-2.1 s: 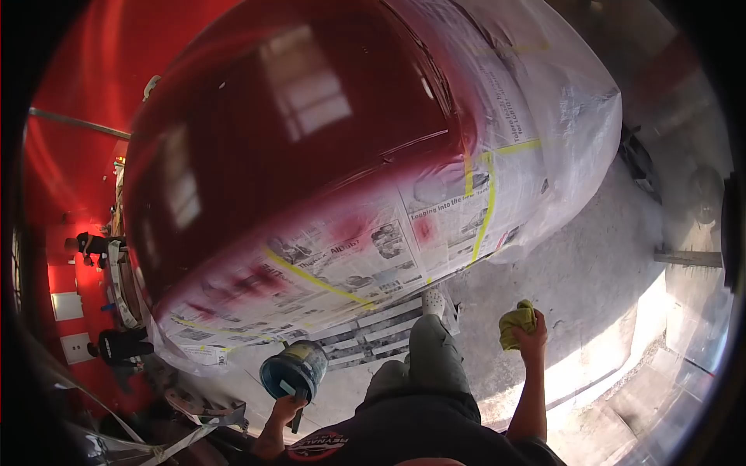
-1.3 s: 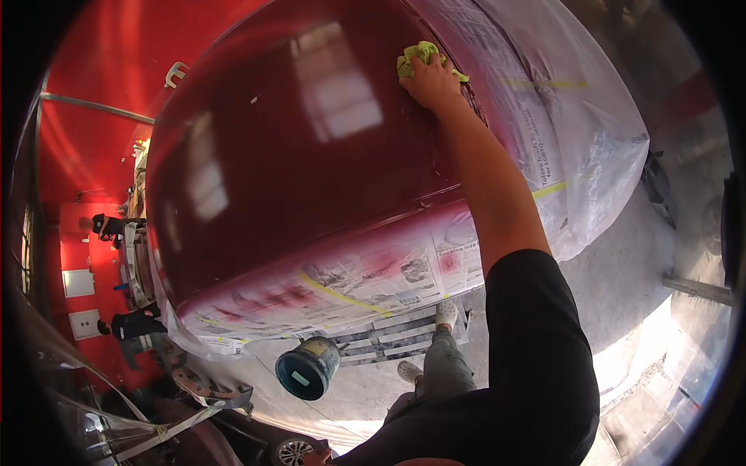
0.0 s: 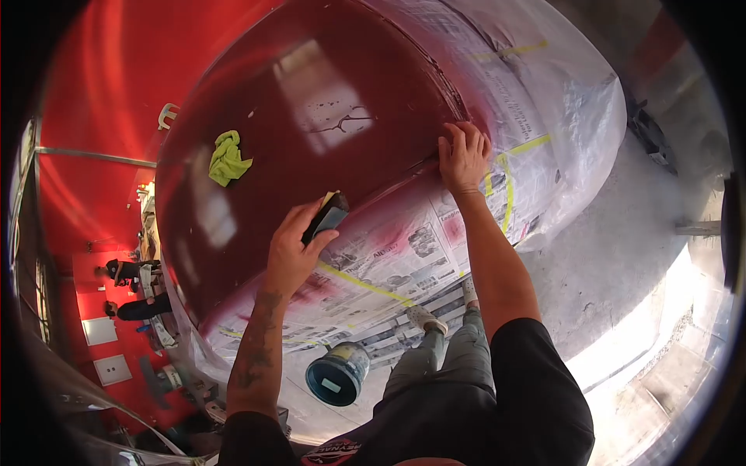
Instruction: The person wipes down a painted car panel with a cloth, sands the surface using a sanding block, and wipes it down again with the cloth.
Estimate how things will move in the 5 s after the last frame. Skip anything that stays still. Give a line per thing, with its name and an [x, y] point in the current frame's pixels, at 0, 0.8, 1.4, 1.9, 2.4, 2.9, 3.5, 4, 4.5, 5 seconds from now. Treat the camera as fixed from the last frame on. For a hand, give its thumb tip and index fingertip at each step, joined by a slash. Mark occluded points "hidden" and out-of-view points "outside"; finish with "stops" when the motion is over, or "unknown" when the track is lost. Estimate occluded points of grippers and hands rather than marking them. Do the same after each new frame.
black sanding block: [325, 218] [405, 86] [408, 74] [414, 77] [409, 70] [412, 71] [414, 70] [433, 103] [417, 76] [422, 81]
left hand: [335, 231]/[323, 199] [408, 96]/[409, 74] [416, 80]/[415, 62] [419, 82]/[420, 67] [412, 76]/[413, 60] [418, 77]/[418, 62] [419, 75]/[418, 60] [438, 109]/[441, 92] [423, 85]/[423, 70] [425, 87]/[428, 71]
right hand: [443, 138]/[450, 123] [435, 138]/[434, 126] [436, 139]/[435, 127] [435, 139]/[436, 126] [435, 138]/[437, 126] [435, 139]/[437, 126] [436, 137]/[438, 125] [437, 142]/[438, 128] stops

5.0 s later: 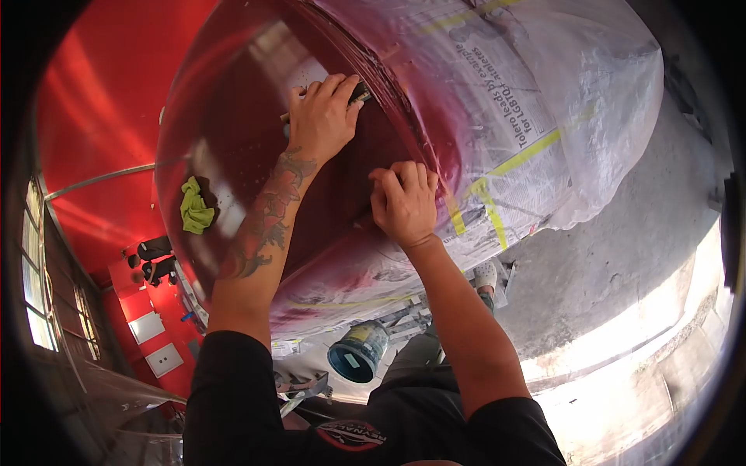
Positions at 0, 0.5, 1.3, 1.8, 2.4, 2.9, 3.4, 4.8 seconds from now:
black sanding block: [350, 96] [353, 97] [342, 85] [358, 108] [357, 110] [369, 129] [363, 121] [341, 81]
left hand: [356, 102]/[356, 77] [357, 102]/[355, 77] [350, 95]/[349, 70] [362, 108]/[360, 83] [370, 121]/[365, 94] [380, 141]/[381, 112] [364, 120]/[363, 95] [349, 93]/[346, 68]

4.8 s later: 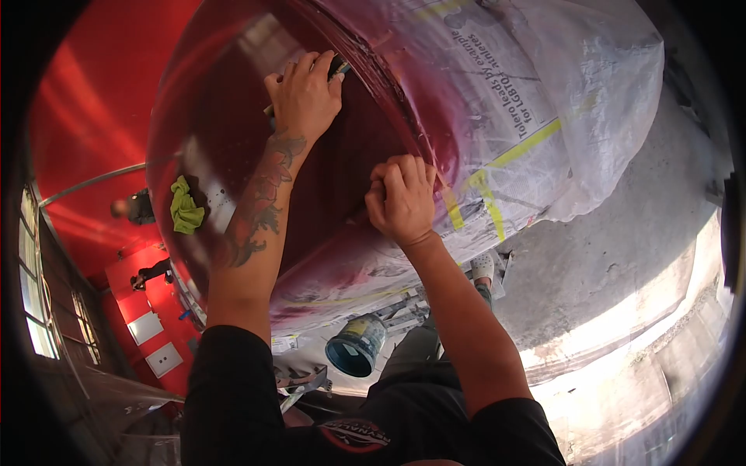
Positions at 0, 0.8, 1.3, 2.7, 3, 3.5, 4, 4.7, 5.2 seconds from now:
black sanding block: [330, 71] [342, 93] [351, 108] [333, 71] [350, 98] [344, 88] [331, 68] [338, 79] [339, 78]
left hand: [339, 83]/[335, 57] [349, 103]/[349, 75] [354, 111]/[350, 82] [341, 84]/[339, 59] [356, 109]/[355, 81] [345, 93]/[342, 66] [338, 78]/[334, 54] [343, 86]/[338, 61] [345, 92]/[343, 65]

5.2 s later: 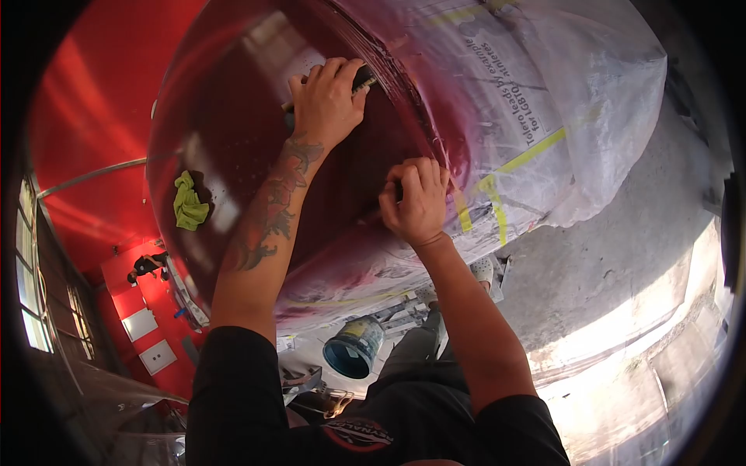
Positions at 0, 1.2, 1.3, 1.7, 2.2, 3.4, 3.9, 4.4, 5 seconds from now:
left hand: [362, 93]/[361, 66] [355, 86]/[353, 59] [359, 92]/[359, 66] [360, 94]/[359, 68] [357, 90]/[350, 65] [356, 96]/[353, 70] [352, 88]/[345, 64] [361, 84]/[356, 61] [363, 88]/[360, 65]
right hand: [391, 184]/[393, 177] [392, 186]/[393, 177] [391, 185]/[393, 176] [391, 186]/[393, 177] [391, 186]/[392, 176] [539, 248]/[552, 238] [453, 344]/[487, 337] [455, 337]/[487, 326] [462, 337]/[491, 327]

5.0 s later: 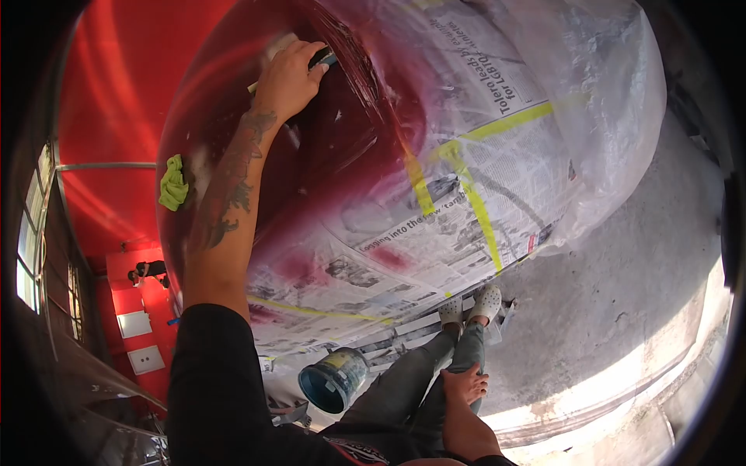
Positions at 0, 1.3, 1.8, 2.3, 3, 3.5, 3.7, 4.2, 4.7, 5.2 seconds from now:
black sanding block: [318, 61] [316, 60] [317, 62] [310, 50] [313, 54] [320, 66] [322, 70] [334, 103] [329, 81] [325, 81]
left hand: [320, 61]/[319, 43] [319, 65]/[320, 44] [320, 64]/[320, 44] [320, 62]/[319, 42] [320, 61]/[320, 40] [321, 69]/[324, 47] [323, 76]/[325, 53] [335, 102]/[336, 74] [332, 93]/[332, 67] [323, 84]/[325, 59]

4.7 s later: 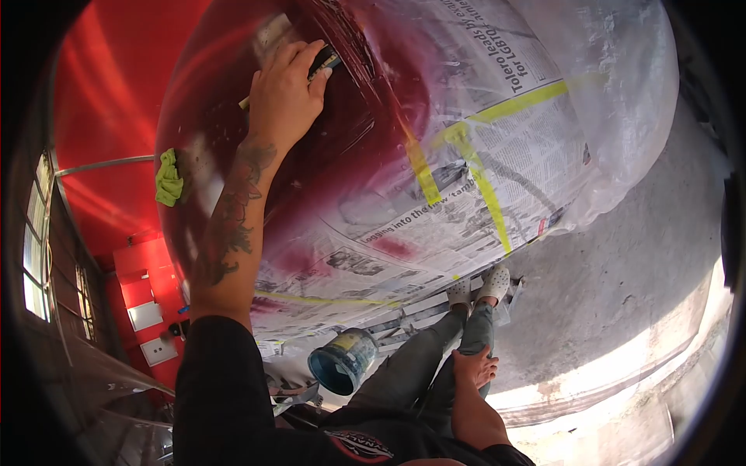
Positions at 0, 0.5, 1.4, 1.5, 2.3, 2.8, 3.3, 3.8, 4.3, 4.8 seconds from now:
black sanding block: [318, 62] [314, 61] [309, 42] [306, 38] [311, 51] [309, 67] [301, 34] [310, 48] [304, 34] [312, 49]
left hand: [323, 75]/[321, 45] [312, 65]/[312, 38] [308, 46]/[308, 22] [308, 46]/[309, 22] [313, 57]/[312, 33] [310, 67]/[308, 39] [309, 44]/[307, 20] [310, 51]/[311, 28] [309, 45]/[309, 20] [309, 53]/[311, 27]

